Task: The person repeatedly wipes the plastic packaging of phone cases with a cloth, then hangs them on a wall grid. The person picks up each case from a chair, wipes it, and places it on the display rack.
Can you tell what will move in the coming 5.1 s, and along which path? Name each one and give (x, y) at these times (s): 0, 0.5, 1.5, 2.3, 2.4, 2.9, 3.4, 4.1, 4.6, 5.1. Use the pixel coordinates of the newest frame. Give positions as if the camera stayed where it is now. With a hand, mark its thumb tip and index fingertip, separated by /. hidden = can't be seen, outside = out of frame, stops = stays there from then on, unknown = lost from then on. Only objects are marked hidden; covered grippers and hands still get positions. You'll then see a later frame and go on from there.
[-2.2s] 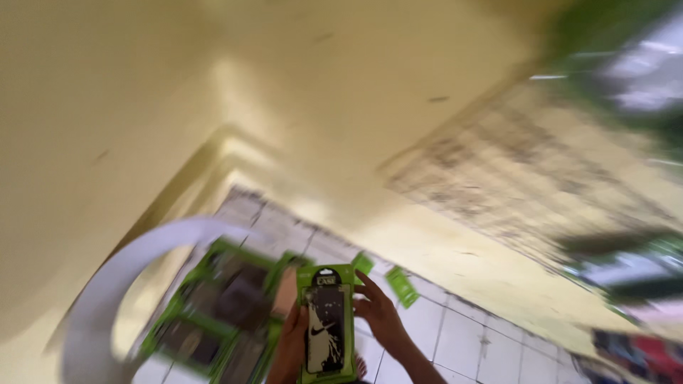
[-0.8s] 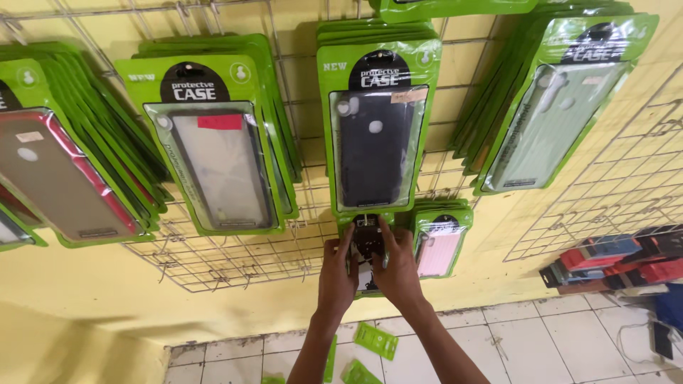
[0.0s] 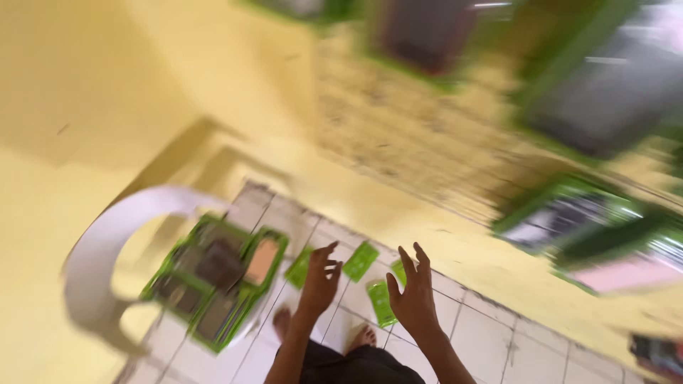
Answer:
smoky dark phone case in green package: (217, 315) (217, 315) (222, 286) (273, 315) (300, 323) (281, 309) (271, 328) (219, 334) (252, 371) (160, 324)
dark brown wiping cloth: (221, 263) (221, 263) (293, 270) (325, 264) (304, 289) (256, 370) (337, 378) outside (215, 330) (153, 356)
left hand: (340, 267)/(338, 245) (205, 296)/(198, 288) (235, 299)/(213, 277) (264, 320)/(277, 304) (278, 318)/(301, 304) (252, 278)/(297, 263) (253, 312)/(267, 286) (172, 325)/(229, 297) (222, 321)/(253, 308) (123, 324)/(158, 307)
right hand: (389, 277)/(401, 250) (250, 252)/(252, 245) (317, 270)/(311, 266) (318, 281)/(334, 255) (299, 300)/(308, 266) outside/(237, 361) (359, 348)/(348, 328) outside (249, 338)/(240, 305) (196, 363)/(177, 344)

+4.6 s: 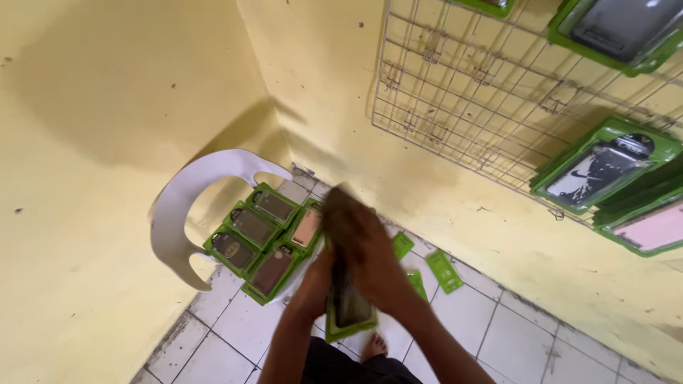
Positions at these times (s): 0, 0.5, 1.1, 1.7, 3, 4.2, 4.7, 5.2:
smoky dark phone case in green package: (348, 288) (251, 258) (242, 291) (329, 269) (636, 205) (603, 166) hidden hidden
dark brown wiping cloth: (344, 224) (266, 283) (270, 248) (258, 248) (258, 248) (258, 248) (258, 248) (249, 256)
left hand: (324, 241)/(347, 237) (220, 251)/(247, 244) (213, 282)/(234, 282) (324, 248)/(333, 252) (623, 185)/(653, 151) (366, 251)/(355, 231) (258, 296)/(241, 289) (224, 250)/(211, 244)
right hand: (359, 246)/(352, 218) (285, 288)/(270, 269) (282, 245)/(283, 237) (355, 255)/(371, 229) (667, 206)/outside (436, 247)/(442, 225) (281, 264)/(282, 251) (263, 257)/(265, 251)

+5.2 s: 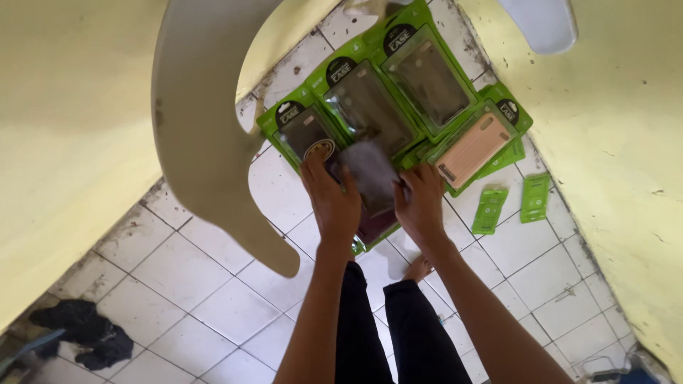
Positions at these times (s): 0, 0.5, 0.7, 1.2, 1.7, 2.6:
dark brown wiping cloth: (369, 175) (452, 252) (448, 267) (453, 324) (464, 299) outside
translucent grey phone case in green package: (366, 105) (366, 105) (354, 104) (361, 105) (363, 168) outside
left hand: (346, 167)/(324, 146) (320, 78)/(315, 69) (320, 83)/(312, 69) (323, 79)/(321, 73) (344, 163)/(338, 159) outside
right hand: (394, 186)/(401, 178) (461, 275)/(465, 270) (462, 288)/(463, 279) (470, 341)/(475, 320) (480, 334)/(489, 303) outside

